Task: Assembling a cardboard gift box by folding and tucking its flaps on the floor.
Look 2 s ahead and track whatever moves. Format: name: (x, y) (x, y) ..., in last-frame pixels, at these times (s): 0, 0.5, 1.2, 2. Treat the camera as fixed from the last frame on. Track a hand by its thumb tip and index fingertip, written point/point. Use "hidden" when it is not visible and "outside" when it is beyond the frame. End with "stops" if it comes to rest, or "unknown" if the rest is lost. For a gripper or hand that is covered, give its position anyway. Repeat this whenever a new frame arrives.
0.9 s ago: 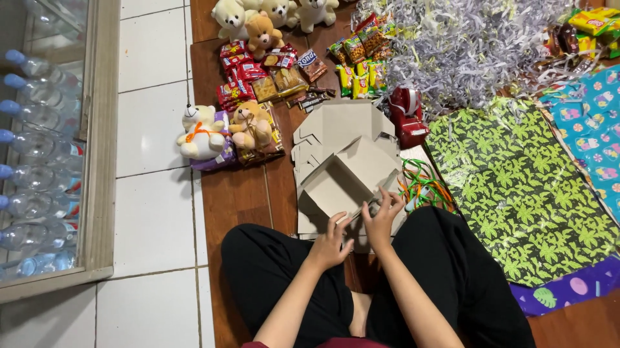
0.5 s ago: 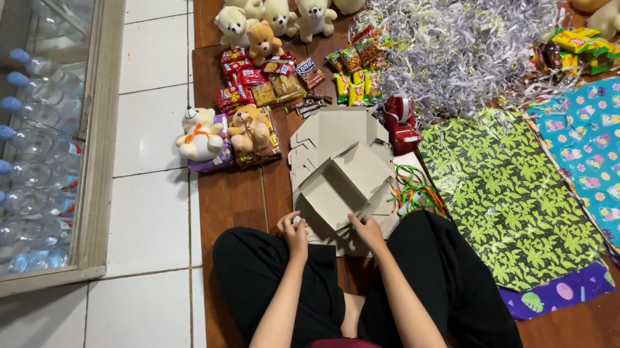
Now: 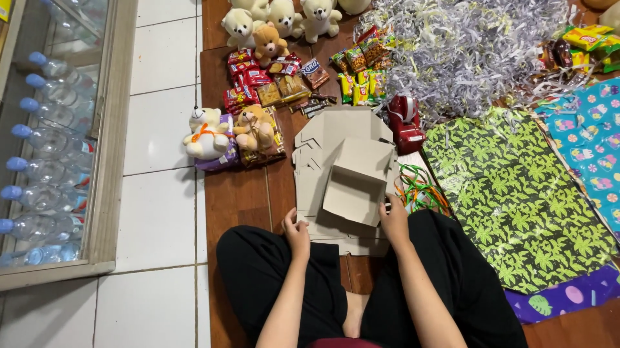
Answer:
folded cardboard gift box: (356, 185) (335, 198) (335, 202) (339, 191)
left hand: (300, 223)/(295, 211) (310, 214)/(303, 208) (316, 216)/(308, 211) (322, 221)/(307, 208)
right hand: (382, 204)/(385, 194) (367, 201)/(369, 195) (358, 218)/(367, 207) (364, 208)/(367, 202)

